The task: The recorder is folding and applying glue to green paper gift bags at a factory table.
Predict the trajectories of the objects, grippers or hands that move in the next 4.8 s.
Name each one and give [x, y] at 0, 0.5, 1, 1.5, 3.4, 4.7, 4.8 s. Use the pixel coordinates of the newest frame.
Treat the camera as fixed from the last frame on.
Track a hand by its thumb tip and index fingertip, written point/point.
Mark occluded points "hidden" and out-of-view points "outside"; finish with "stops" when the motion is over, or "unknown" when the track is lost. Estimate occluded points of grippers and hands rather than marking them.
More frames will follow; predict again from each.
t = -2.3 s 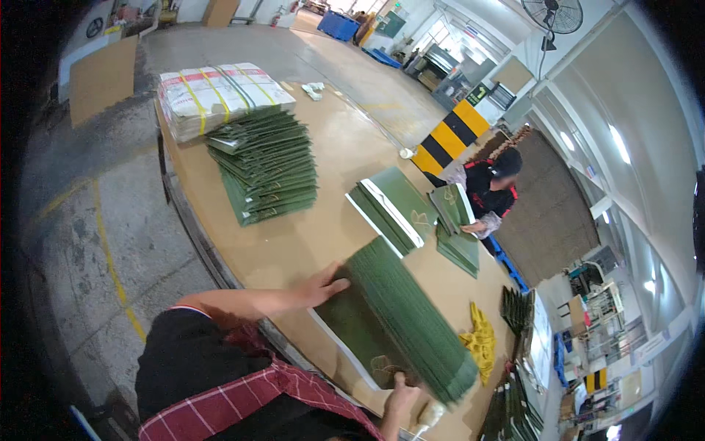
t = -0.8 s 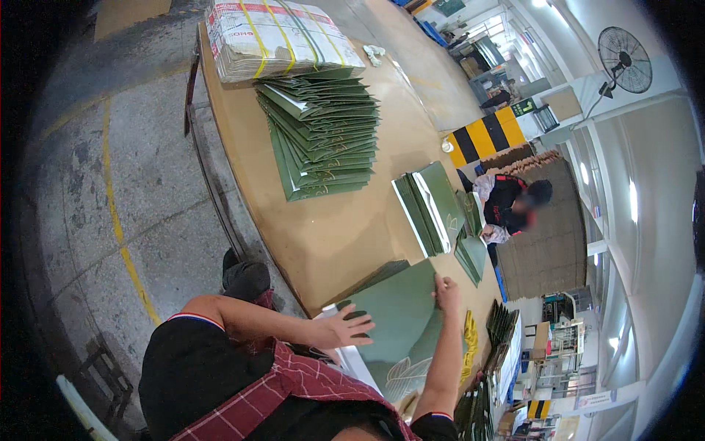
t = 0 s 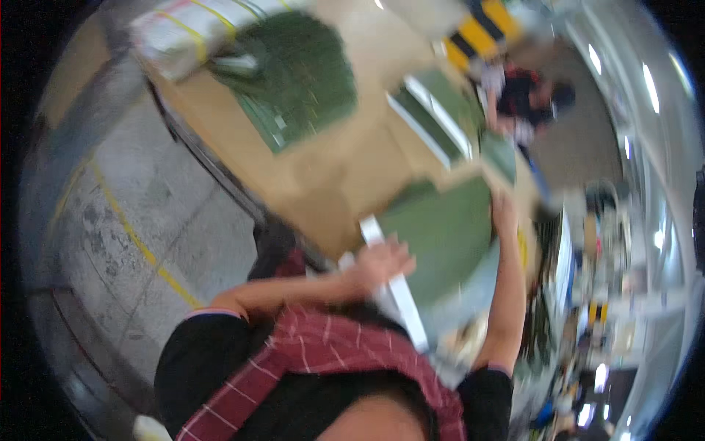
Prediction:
green paper gift bag with gold leaf print and white edge: [438, 254] [435, 274] [407, 277] [396, 277] [392, 269] [376, 255] [382, 258]
left hand: [393, 273]/[408, 262] [380, 265]/[403, 257] [356, 277]/[370, 261] [349, 275]/[362, 249] [370, 283]/[382, 255] [387, 230]/[397, 216] [388, 228]/[397, 213]
right hand: [491, 200]/[494, 186] [493, 208]/[494, 219] [419, 203]/[421, 198] [380, 217]/[391, 220] [402, 184]/[422, 169] [457, 233]/[449, 229] [470, 245]/[462, 240]

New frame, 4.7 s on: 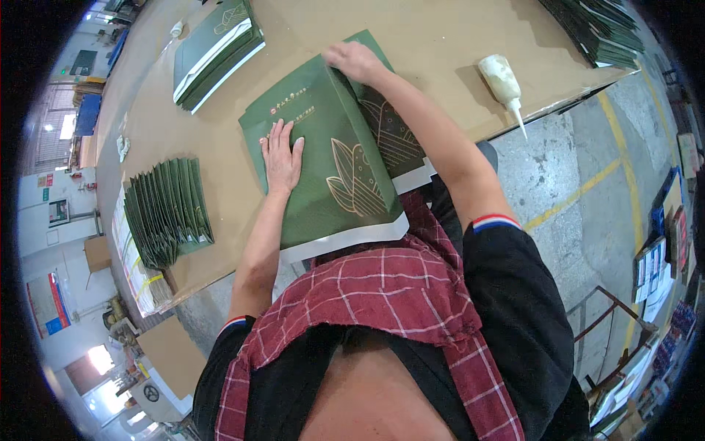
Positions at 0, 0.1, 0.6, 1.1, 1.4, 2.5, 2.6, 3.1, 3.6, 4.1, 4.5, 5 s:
green paper gift bag with gold leaf print and white edge: [322, 165] [322, 165] [317, 177] [328, 168] [331, 170] [319, 168] [319, 168] [317, 173] [283, 191] [274, 207] [272, 204] [287, 205]
left hand: [301, 141]/[290, 123] [298, 141]/[286, 124] [263, 168]/[252, 153] [262, 160]/[252, 153] [267, 164]/[253, 154] [273, 168]/[255, 155] [272, 168]/[254, 157] [287, 104]/[280, 90] [241, 113]/[254, 91] [243, 133]/[254, 108] [247, 104]/[263, 79] [237, 92]/[250, 95]
right hand: [329, 50]/[328, 56] [345, 40]/[344, 44] [333, 107]/[331, 80] [333, 74]/[342, 62] [326, 67]/[347, 72] [301, 74]/[303, 75] [304, 75]/[302, 64] [310, 107]/[306, 87] [275, 100]/[266, 79] [253, 129]/[250, 104] [277, 109]/[283, 48] [286, 157]/[286, 84]

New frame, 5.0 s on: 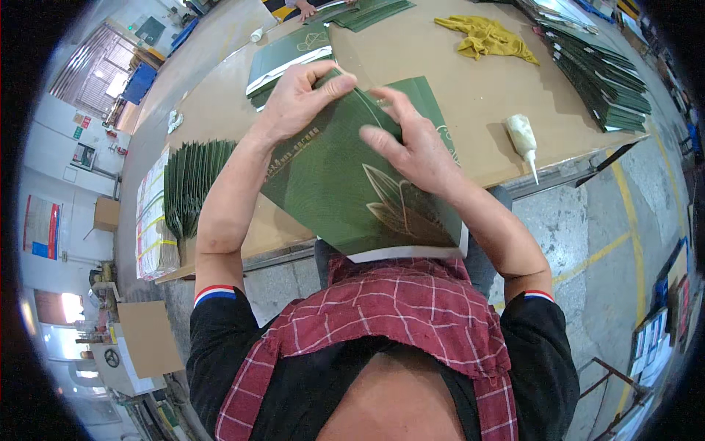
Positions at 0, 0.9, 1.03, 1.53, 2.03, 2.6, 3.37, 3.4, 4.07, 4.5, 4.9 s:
green paper gift bag with gold leaf print and white edge: [352, 176] [334, 158] [336, 157] [328, 167] [369, 147] [370, 150] [377, 160] stops
left hand: [351, 81]/[351, 90] [256, 54]/[267, 63] [254, 56]/[267, 63] [296, 45]/[299, 57] [326, 139]/[295, 121] [330, 139]/[339, 141] [367, 159]/[354, 135] [368, 159]/[355, 134] [352, 146]/[340, 120] [358, 287]/[365, 282] [366, 316]/[371, 308]
right hand: [365, 139]/[378, 92] [414, 167]/[430, 145] [417, 166]/[436, 149] [399, 163]/[407, 136] [450, 149]/[449, 144] [437, 144]/[448, 142] [407, 124]/[410, 97] [400, 118]/[401, 91] [385, 124]/[390, 102] [377, 117]/[380, 96] [398, 114]/[402, 95]

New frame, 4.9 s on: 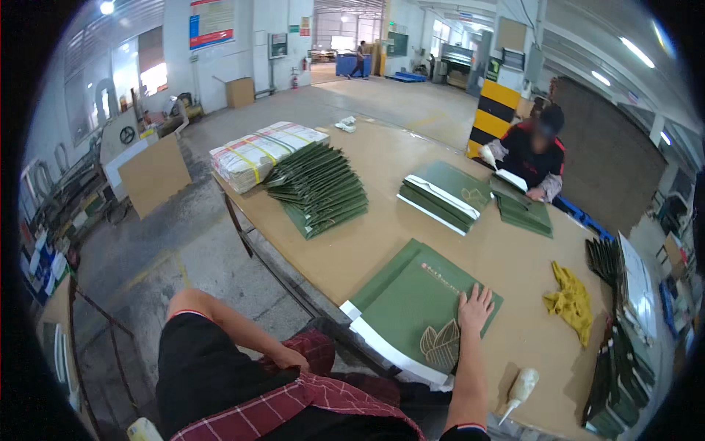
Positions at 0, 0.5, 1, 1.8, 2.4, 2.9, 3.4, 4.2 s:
green paper gift bag with gold leaf print and white edge: [424, 309] [424, 309] [424, 309] [424, 309] [424, 309] [424, 309] [423, 314] [413, 318]
left hand: [290, 379]/[299, 379] [297, 379]/[295, 377] [388, 304]/[395, 285] [390, 326]/[398, 304] [383, 330]/[392, 307] unknown
right hand: [462, 295]/[477, 286] [459, 286]/[472, 277] [459, 286]/[473, 277] [407, 264]/[420, 252] [435, 283]/[446, 271] [447, 321]/[455, 308] [443, 397]/[429, 372] [443, 386]/[440, 369]

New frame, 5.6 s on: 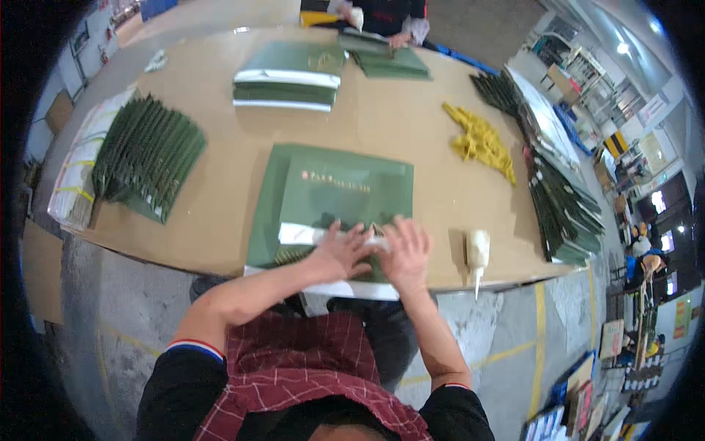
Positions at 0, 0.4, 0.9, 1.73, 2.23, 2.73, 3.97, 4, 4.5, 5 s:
green paper gift bag with gold leaf print and white edge: [346, 209] [346, 200] [342, 203] [327, 216] [334, 219] [327, 212] [325, 211] [327, 211] [334, 219] [355, 224]
left hand: [369, 268]/[372, 245] [319, 265]/[338, 243] [326, 263]/[342, 238] [287, 246]/[274, 228] [305, 261]/[301, 254] [296, 268]/[293, 261] [310, 224]/[314, 206] [315, 226]/[316, 207] [326, 234]/[328, 215] [311, 237]/[322, 211]
right hand: [381, 248]/[389, 226] [368, 241]/[377, 219] [344, 236]/[347, 218] [371, 237]/[362, 223] [338, 245]/[334, 235] [315, 260]/[327, 248] [335, 251]/[328, 236] [337, 255]/[328, 236] [324, 256]/[313, 236] [446, 262]/[447, 248]

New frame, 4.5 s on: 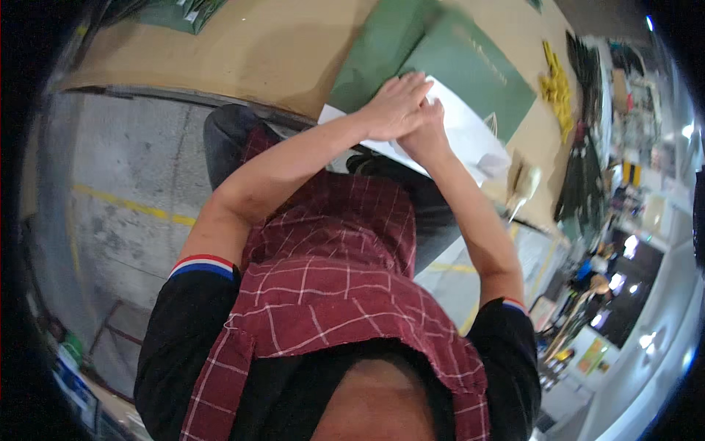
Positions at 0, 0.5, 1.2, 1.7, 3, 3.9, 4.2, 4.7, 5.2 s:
green paper gift bag with gold leaf print and white edge: [463, 99] [460, 103] [401, 65] [398, 66] [392, 63] [375, 66] [426, 91] [409, 110] [390, 134]
left hand: [436, 107]/[427, 83] [399, 98]/[420, 75] [399, 123]/[415, 113] [428, 146]/[430, 138] [398, 143]/[401, 135] [432, 129]/[414, 129] [408, 100]/[418, 96] [384, 152]/[383, 124] [392, 155]/[402, 131]
right hand: [399, 121]/[395, 95] [511, 185]/[518, 175] [430, 148]/[434, 140] [434, 132]/[440, 131] [426, 123]/[443, 105] [445, 122]/[442, 106] [443, 144]/[466, 119] [395, 138]/[407, 120] [412, 140]/[418, 121]

